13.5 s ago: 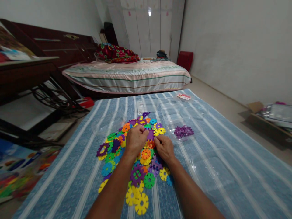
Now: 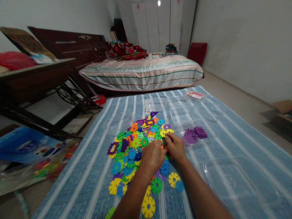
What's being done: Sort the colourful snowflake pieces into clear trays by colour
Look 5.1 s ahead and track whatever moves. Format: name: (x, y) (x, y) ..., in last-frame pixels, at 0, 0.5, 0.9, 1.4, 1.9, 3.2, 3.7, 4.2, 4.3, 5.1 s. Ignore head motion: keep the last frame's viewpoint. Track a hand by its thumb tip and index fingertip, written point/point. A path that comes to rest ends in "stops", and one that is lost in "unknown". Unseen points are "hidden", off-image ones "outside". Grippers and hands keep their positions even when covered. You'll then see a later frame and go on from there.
purple square window piece: hidden hidden (160, 145) (158, 140) (190, 133) hidden hidden hidden hidden hidden
purple square window piece: (145, 180) (145, 180) (145, 180) (145, 180) hidden (147, 180) (150, 169) (191, 136) stops
left hand: (164, 149)/(164, 149) (165, 153)/(164, 153) (157, 150)/(156, 153) (155, 143)/(152, 147) (166, 138)/(164, 134) (141, 180)/(140, 181) (147, 163)/(143, 161) (172, 135)/(171, 135) (170, 138)/(170, 139) (160, 178)/(160, 175)

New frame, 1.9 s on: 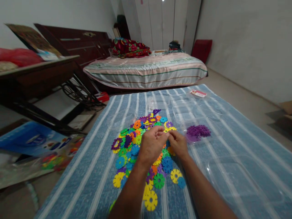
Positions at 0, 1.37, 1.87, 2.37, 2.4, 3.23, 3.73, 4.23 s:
purple square window piece: hidden (149, 175) (153, 164) (194, 134) (194, 134) (194, 134) (194, 134) hidden
round purple snowflake piece: hidden hidden hidden (161, 169) (161, 169) (162, 169) (158, 169) (193, 139)
left hand: (169, 135)/(167, 131) (144, 174)/(142, 175) (150, 158)/(146, 157) (175, 132)/(174, 132) (173, 135)/(173, 136) (162, 174)/(162, 171) (159, 167)/(154, 174) (174, 138)/(173, 136)

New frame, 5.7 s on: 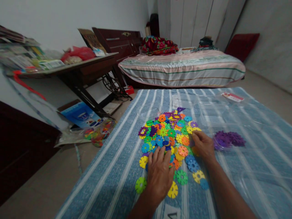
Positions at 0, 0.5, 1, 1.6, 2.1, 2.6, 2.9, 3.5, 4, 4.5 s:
dark purple square piece: (153, 131) (153, 131) (153, 131) (153, 131) (153, 131) (154, 131) (154, 130) (173, 133) (263, 156) (263, 156)
left hand: (172, 166)/(172, 152) (179, 179)/(183, 169) (183, 171)/(180, 157) (168, 165)/(164, 158) (166, 153)/(161, 143) (156, 137)/(154, 131) (153, 134)/(153, 130) (168, 129)/(170, 134) (199, 135)/(201, 135) (143, 133)/(144, 132)

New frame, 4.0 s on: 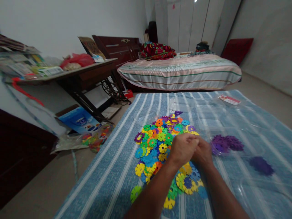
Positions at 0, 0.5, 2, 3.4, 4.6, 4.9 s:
dark purple square piece: (261, 165) (261, 165) (267, 154) (232, 140) stops
purple square frame piece: (139, 137) (140, 136) (235, 136) hidden hidden hidden
left hand: (197, 140)/(198, 140) (141, 138)/(142, 137) (267, 162)/(265, 164) (208, 135)/(206, 133) (155, 139)/(156, 138) (157, 139)/(155, 141)

